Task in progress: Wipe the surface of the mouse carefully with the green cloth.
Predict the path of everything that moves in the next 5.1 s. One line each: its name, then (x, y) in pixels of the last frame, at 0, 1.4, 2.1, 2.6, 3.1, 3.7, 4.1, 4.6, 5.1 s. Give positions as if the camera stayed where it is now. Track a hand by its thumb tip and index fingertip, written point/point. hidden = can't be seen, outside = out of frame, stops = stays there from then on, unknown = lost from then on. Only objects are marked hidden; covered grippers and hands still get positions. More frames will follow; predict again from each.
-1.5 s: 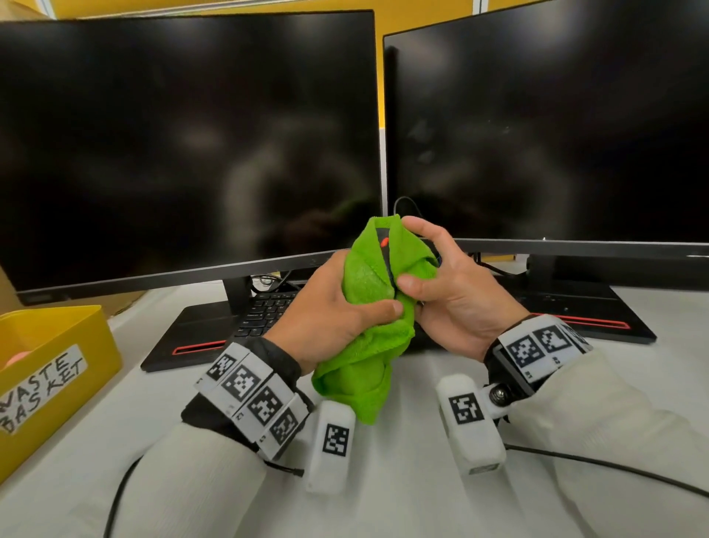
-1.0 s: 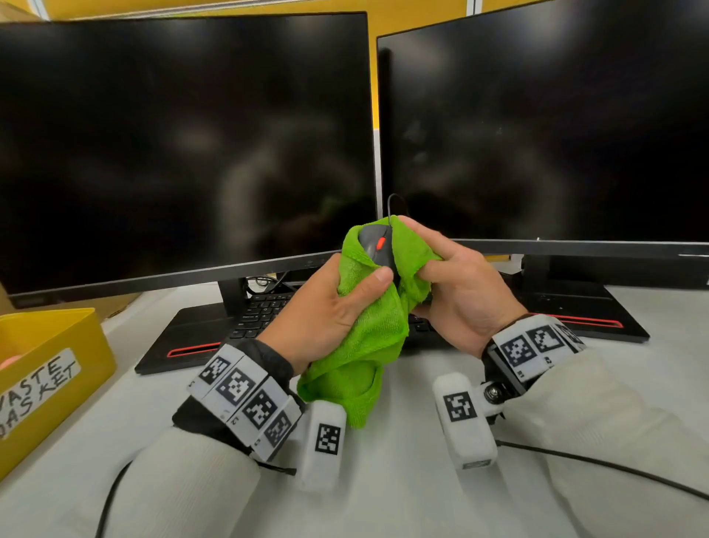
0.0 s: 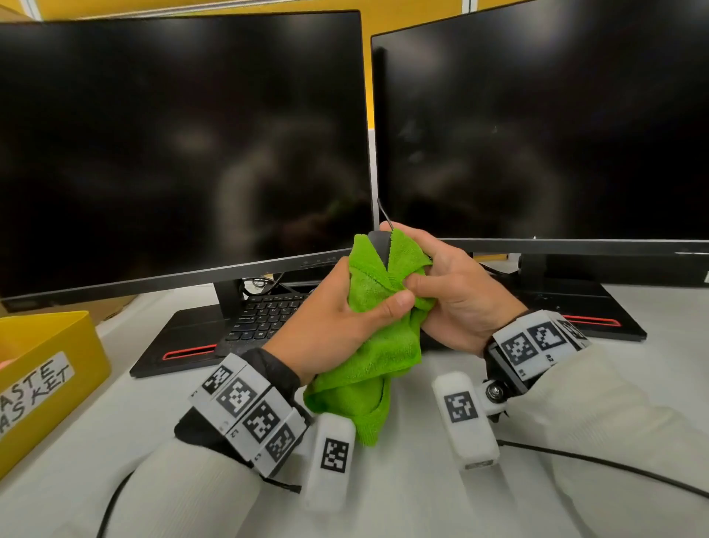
green cloth: (377, 331) (371, 325) (365, 324) (374, 333) (375, 323) (376, 295) (368, 300) (373, 299) (352, 310)
black wired mouse with red wheel: (381, 246) (389, 238) (366, 344) (403, 327) (376, 256) (379, 249) (381, 245) (384, 240) (404, 254)
left hand: (402, 295)/(393, 253) (385, 290)/(383, 273) (364, 245)/(388, 266) (377, 277)/(391, 290) (383, 301)/(381, 268) (385, 326)/(383, 261) (387, 325)/(372, 259) (371, 309)/(370, 254) (351, 290)/(359, 260)
right hand: (391, 286)/(379, 231) (396, 286)/(384, 237) (371, 285)/(360, 256) (394, 258)/(388, 271) (382, 285)/(377, 231) (389, 278)/(386, 228) (383, 280)/(379, 233) (458, 236)/(454, 219) (416, 247)/(413, 245)

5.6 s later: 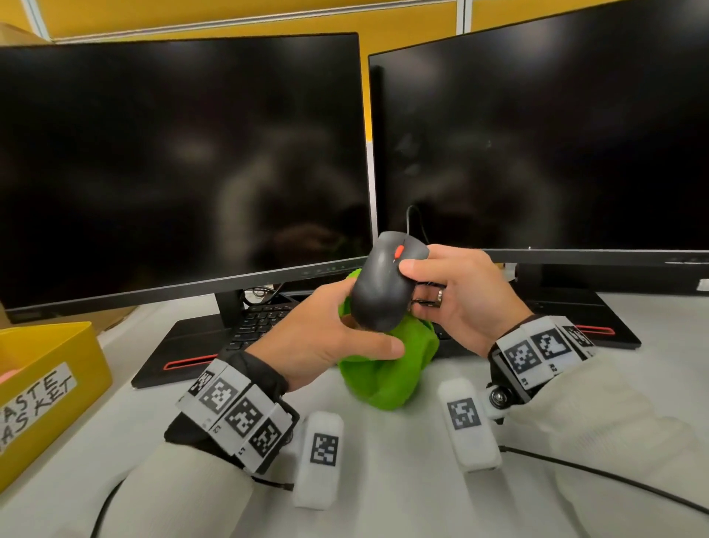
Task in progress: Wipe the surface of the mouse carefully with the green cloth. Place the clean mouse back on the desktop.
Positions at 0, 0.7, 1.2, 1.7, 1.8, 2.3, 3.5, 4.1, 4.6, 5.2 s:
green cloth: (390, 369) (394, 369) (477, 278) (514, 289) (514, 306) (532, 319) (549, 324) (450, 316) (419, 321) (441, 323)
black wired mouse with red wheel: (387, 282) (365, 273) (357, 273) (438, 268) (435, 273) (434, 283) (426, 287) (412, 258) (389, 261) (399, 265)
left hand: (396, 351)/(397, 297) (383, 329)/(380, 287) (381, 319)/(374, 287) (469, 318)/(447, 292) (464, 322)/(445, 296) (463, 337)/(449, 299) (448, 338)/(435, 310) (442, 293)/(433, 263) (429, 293)/(409, 263) (440, 325)/(407, 275)
right hand: (403, 267)/(393, 260) (399, 350)/(358, 275) (507, 254)/(475, 247) (528, 279)/(508, 282) (522, 296)/(508, 293) (531, 301)/(545, 307) (545, 310)/(550, 296) (440, 299)/(437, 279) (454, 302)/(415, 265) (368, 275)/(415, 245)

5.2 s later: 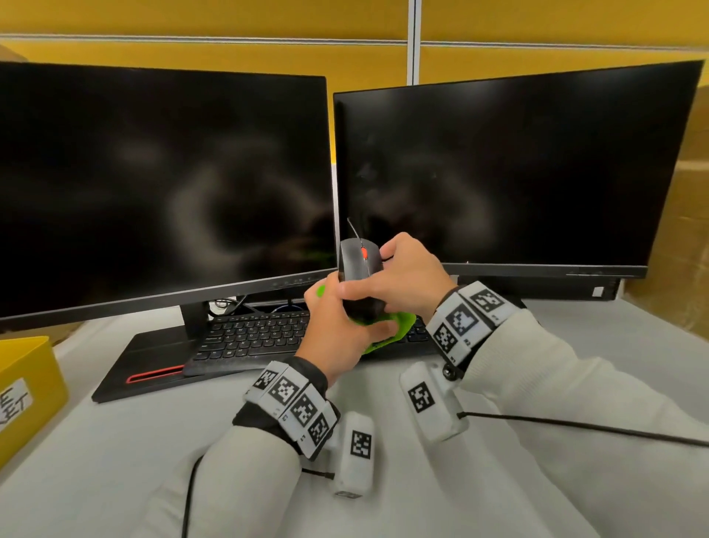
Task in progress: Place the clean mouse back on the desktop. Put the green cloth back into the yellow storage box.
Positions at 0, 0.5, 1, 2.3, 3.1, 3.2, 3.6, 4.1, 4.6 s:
green cloth: (397, 326) (360, 298) (353, 296) (368, 303) (353, 280) (328, 277) (113, 281) outside outside
black wired mouse with red wheel: (361, 277) (412, 280) (501, 318) (475, 318) (475, 318) (475, 318) (475, 318) hidden hidden
left hand: (396, 328)/(368, 286) (362, 303)/(357, 294) (348, 300)/(343, 289) (364, 306)/(357, 294) (332, 295)/(320, 247) (313, 288)/(305, 244) (151, 300)/(118, 234) outside outside
right hand: (335, 286)/(375, 260) (403, 290)/(423, 254) (477, 310)/(502, 298) (455, 284)/(491, 286) (350, 291)/(369, 249) (326, 286)/(355, 249) (153, 285)/(150, 247) outside outside

